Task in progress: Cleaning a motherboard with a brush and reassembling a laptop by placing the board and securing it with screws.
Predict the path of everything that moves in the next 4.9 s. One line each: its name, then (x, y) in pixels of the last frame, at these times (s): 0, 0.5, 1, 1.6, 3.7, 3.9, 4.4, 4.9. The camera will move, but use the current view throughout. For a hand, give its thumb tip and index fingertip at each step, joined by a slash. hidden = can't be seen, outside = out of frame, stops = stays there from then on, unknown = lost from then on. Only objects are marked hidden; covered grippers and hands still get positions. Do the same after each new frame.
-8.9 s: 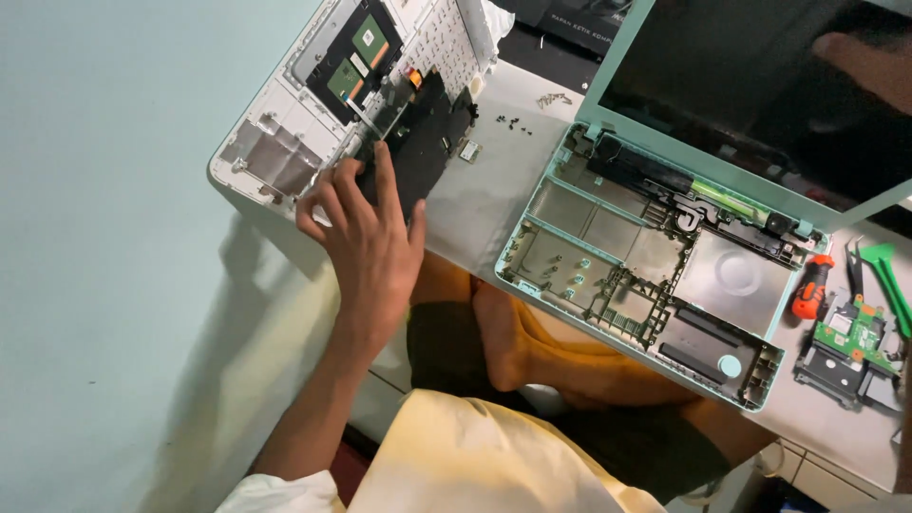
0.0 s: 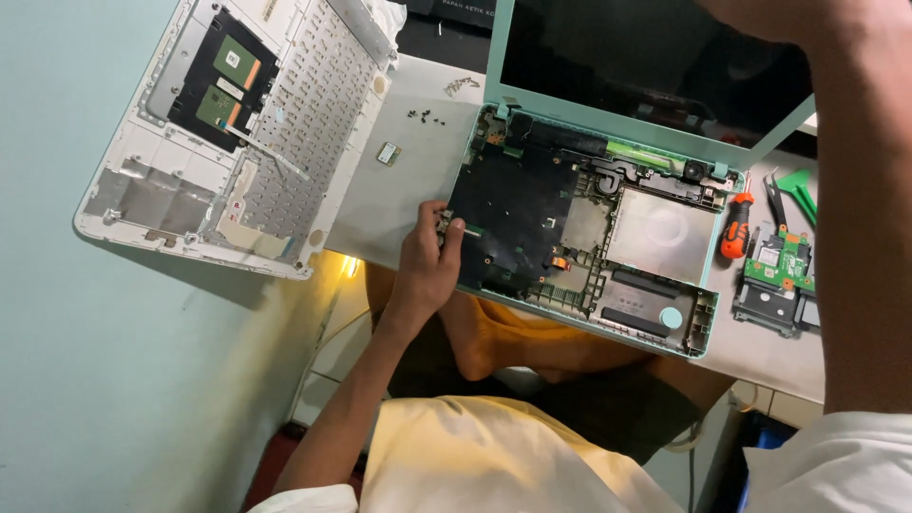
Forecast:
black laptop motherboard: (513, 214) (512, 214) (514, 214) (531, 227) (530, 212) (522, 207) (516, 210) (510, 208)
left hand: (461, 218)/(452, 209) (469, 231)/(449, 200) (512, 11)/outside outside/(495, 35) unknown

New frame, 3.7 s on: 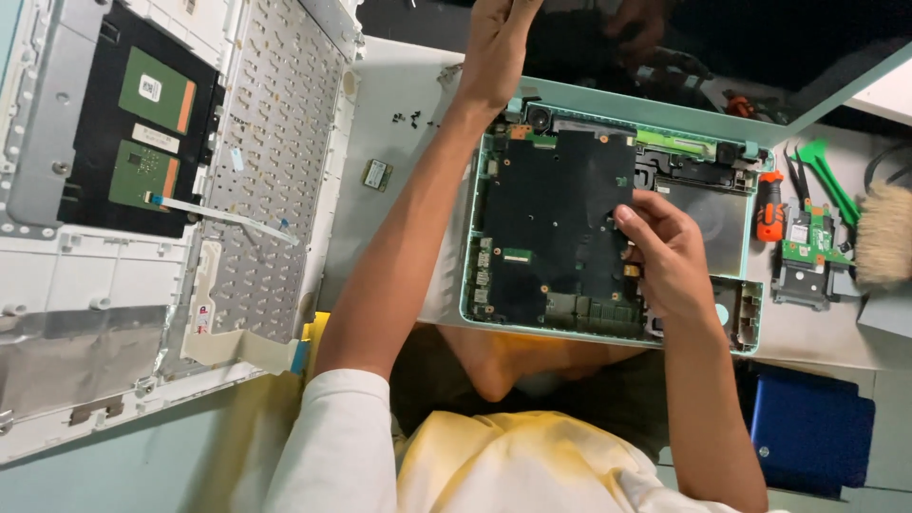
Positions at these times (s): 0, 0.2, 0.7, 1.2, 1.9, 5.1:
black laptop motherboard: (556, 221) (547, 217) (540, 221) (536, 221) stops
right hand: (621, 212)/(617, 202) (611, 205)/(603, 200) (612, 215)/(610, 192) (592, 219)/(605, 193) (539, 228)/(560, 152) (503, 179)/(517, 109)

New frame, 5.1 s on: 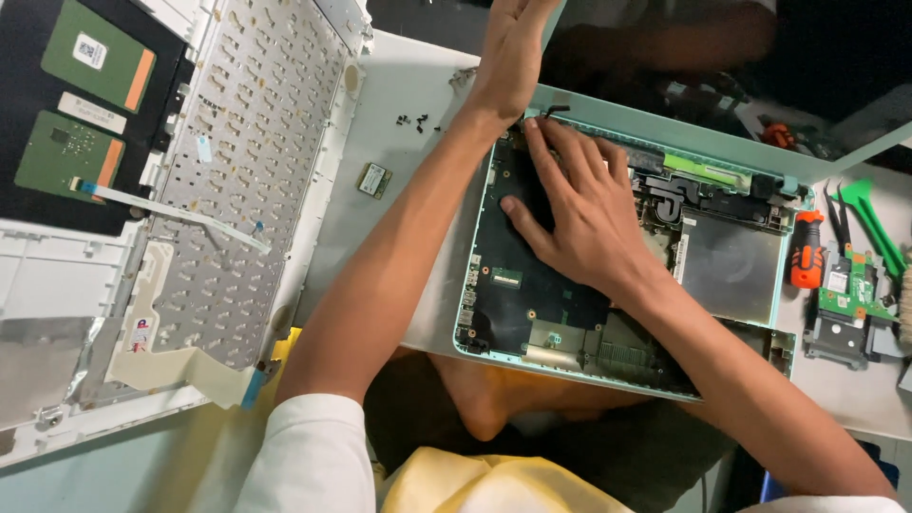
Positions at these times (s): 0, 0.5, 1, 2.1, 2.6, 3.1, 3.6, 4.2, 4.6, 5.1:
orange and black screwdriver: (807, 251) (807, 251) (807, 251) (807, 251) (807, 251) (807, 251) (803, 223) outside (903, 155) outside
mint green laptop chassis with screen: (648, 171) (644, 171) hidden (646, 164) (632, 171) (620, 167) (628, 167) (618, 156) (616, 156) (629, 168)
left hand: outside outside/(528, 23) unknown
right hand: (508, 197)/(529, 121) (516, 182)/(516, 140) (539, 181)/(514, 150) (580, 165)/(565, 121) (510, 190)/(523, 147) (799, 213)/(809, 226) (797, 229)/(804, 228) outside/(895, 157) outside/(881, 169) outside

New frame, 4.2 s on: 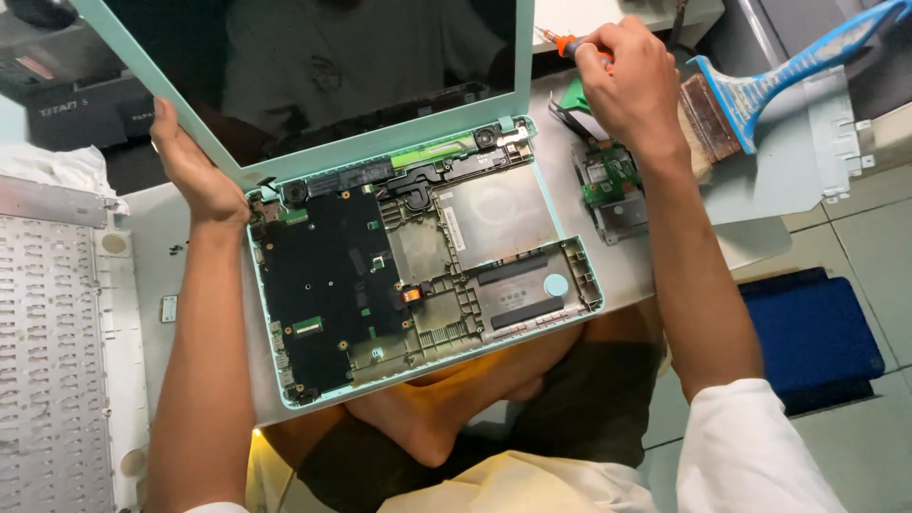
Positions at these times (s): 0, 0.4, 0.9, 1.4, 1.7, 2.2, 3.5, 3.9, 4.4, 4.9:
orange and black screwdriver: (581, 50) (573, 54) (595, 51) (358, 160) (389, 136) (404, 129) (407, 126) (405, 124) (403, 119) (393, 128)
mint green laptop chassis with screen: (392, 171) (398, 170) (418, 172) (410, 173) (395, 175) (395, 175) (395, 175) (395, 175) (395, 175) (402, 172)
left hand: (161, 111)/(183, 79) (175, 113)/(195, 84) (201, 110)/(215, 87) (151, 111)/(190, 143) (215, 108)/(229, 130) (336, 149)/(333, 135) (322, 138)/(328, 146) (327, 138)/(335, 146) (330, 134)/(334, 140) (179, 105)/(184, 52)
right hand: (589, 48)/(579, 56) (584, 52)/(578, 69) (612, 47)/(605, 49) (358, 157)/(376, 172) (386, 130)/(413, 147) (396, 127)/(407, 141) (396, 128)/(411, 132) (390, 132)/(405, 129) (382, 125)/(393, 100) (392, 127)/(398, 116)

